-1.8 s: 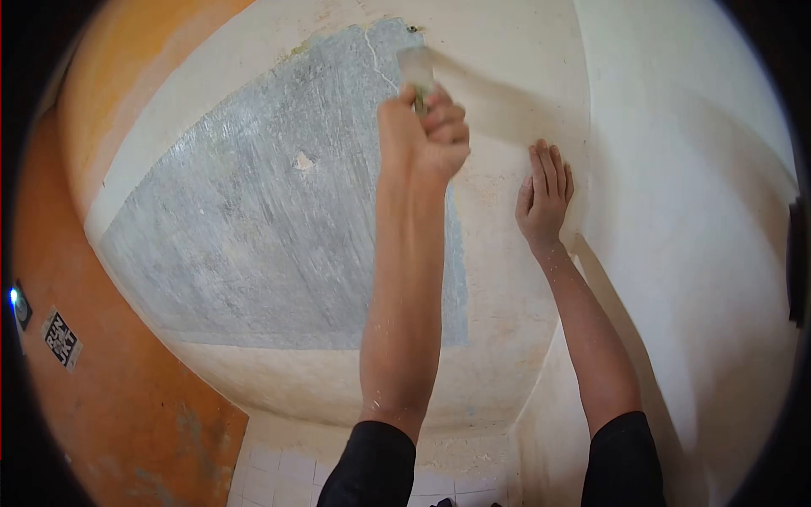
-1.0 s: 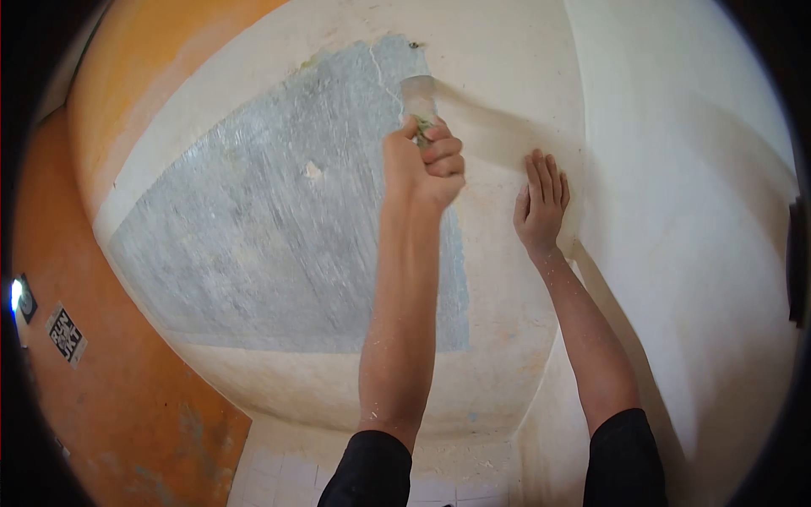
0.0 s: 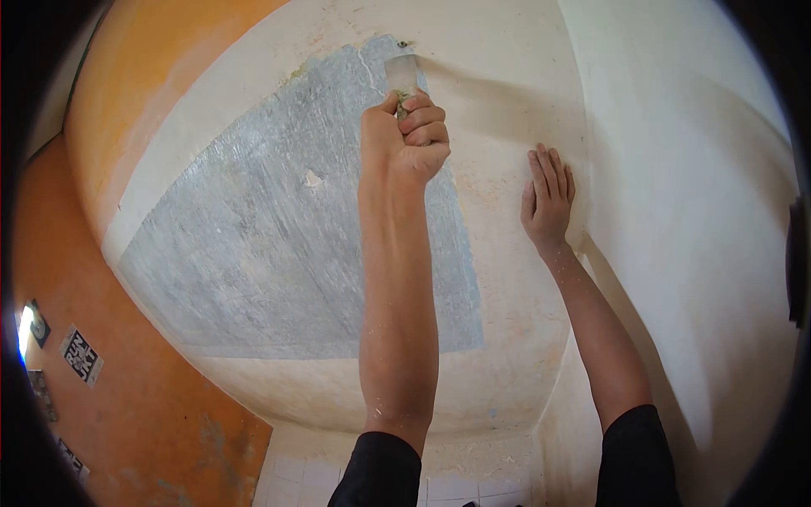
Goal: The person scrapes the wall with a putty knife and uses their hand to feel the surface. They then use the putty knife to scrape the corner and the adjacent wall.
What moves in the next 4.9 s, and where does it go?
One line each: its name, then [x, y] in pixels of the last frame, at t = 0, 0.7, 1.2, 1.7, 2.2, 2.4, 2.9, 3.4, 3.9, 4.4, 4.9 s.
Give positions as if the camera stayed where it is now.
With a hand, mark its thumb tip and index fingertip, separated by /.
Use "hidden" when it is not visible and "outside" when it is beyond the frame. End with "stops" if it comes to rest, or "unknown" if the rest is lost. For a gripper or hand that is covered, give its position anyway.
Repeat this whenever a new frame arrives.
putty knife with green handle: [404, 89] [414, 144] [419, 122] [423, 126] [410, 86] [422, 141] [428, 159] [439, 210] [443, 209] [444, 194] [443, 182]
left hand: [395, 96]/[405, 101] [403, 154]/[427, 155] [417, 133]/[439, 134] [416, 129]/[439, 131] [404, 100]/[427, 99] [413, 150]/[437, 151] [421, 176]/[447, 180] [430, 218]/[454, 224] [433, 221]/[459, 226] [435, 207]/[459, 210] [433, 196]/[457, 197]

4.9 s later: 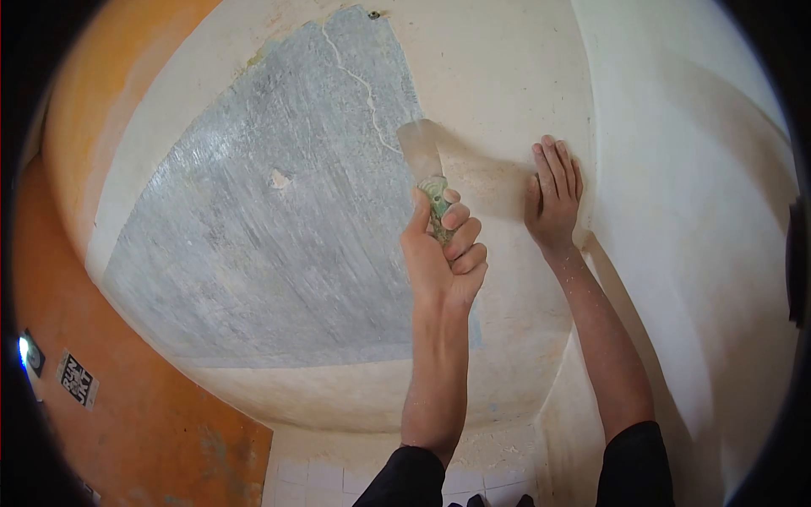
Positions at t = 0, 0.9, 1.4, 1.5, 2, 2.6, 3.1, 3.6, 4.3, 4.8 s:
putty knife with green handle: [430, 176] [394, 105] [441, 253] [439, 246] [430, 205] [436, 200] [442, 243] [455, 278] [442, 227] [446, 250]
left hand: [418, 193]/[448, 194] [385, 119]/[416, 115] [429, 265]/[459, 271] [426, 259]/[455, 265] [415, 220]/[449, 223] [422, 218]/[456, 218] [427, 260]/[461, 263] [442, 292]/[472, 293] [426, 242]/[462, 245] [430, 264]/[464, 267]
right hand: [537, 177]/[536, 147] [537, 178]/[536, 148] [535, 177]/[536, 147] [533, 179]/[535, 147] [518, 270]/[551, 236] [519, 288]/[548, 250] stops

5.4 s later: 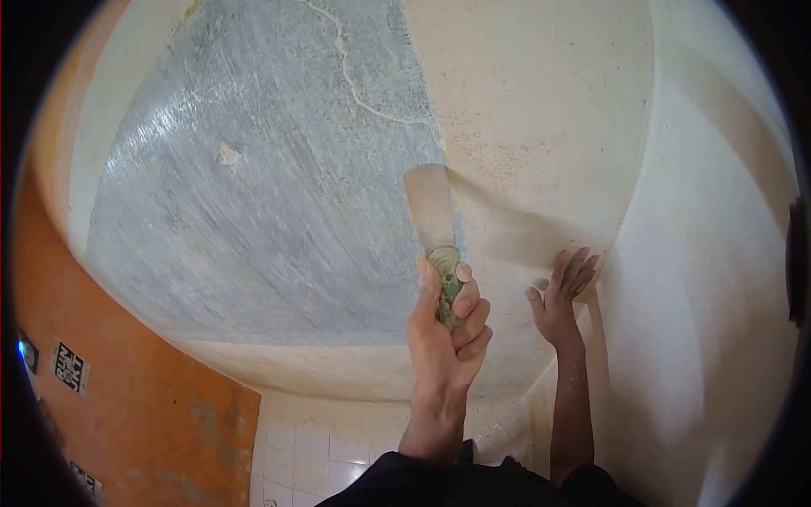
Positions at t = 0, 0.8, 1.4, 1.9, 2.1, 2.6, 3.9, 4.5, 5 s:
putty knife with green handle: [440, 245] [437, 236] [437, 244] [440, 247] [438, 257] [436, 267] [448, 251] [445, 251] [442, 276]
left hand: [416, 264]/[464, 272] [416, 258]/[460, 261] [415, 262]/[457, 266] [418, 266]/[460, 272] [414, 273]/[456, 279] [415, 285]/[454, 291] [427, 270]/[470, 272] [423, 271]/[467, 274] [421, 293]/[458, 296]

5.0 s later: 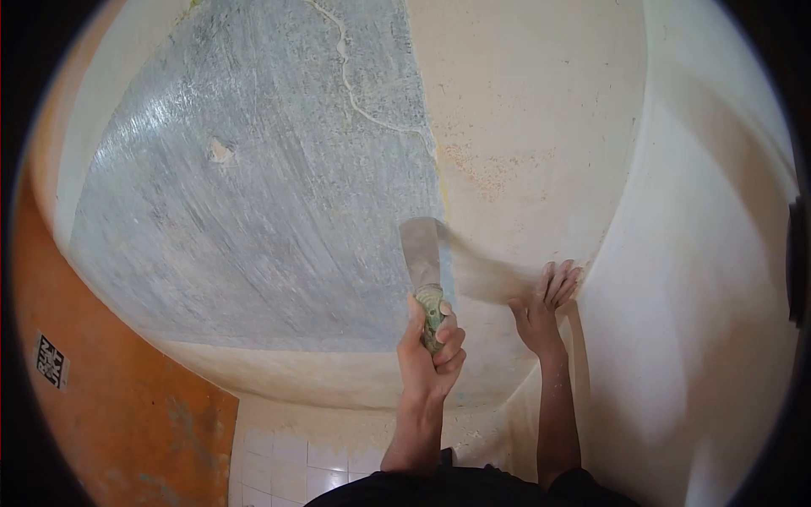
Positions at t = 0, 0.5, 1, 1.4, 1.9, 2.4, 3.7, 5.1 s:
putty knife with green handle: [427, 284] [436, 280] [438, 281] [437, 296] [439, 295] [438, 287] [431, 267] [430, 325]
left hand: [406, 301]/[443, 305] [416, 296]/[455, 301] [416, 297]/[455, 303] [417, 311]/[455, 315] [421, 311]/[456, 316] [420, 306]/[456, 309] [408, 285]/[449, 290] [428, 339]/[448, 333]

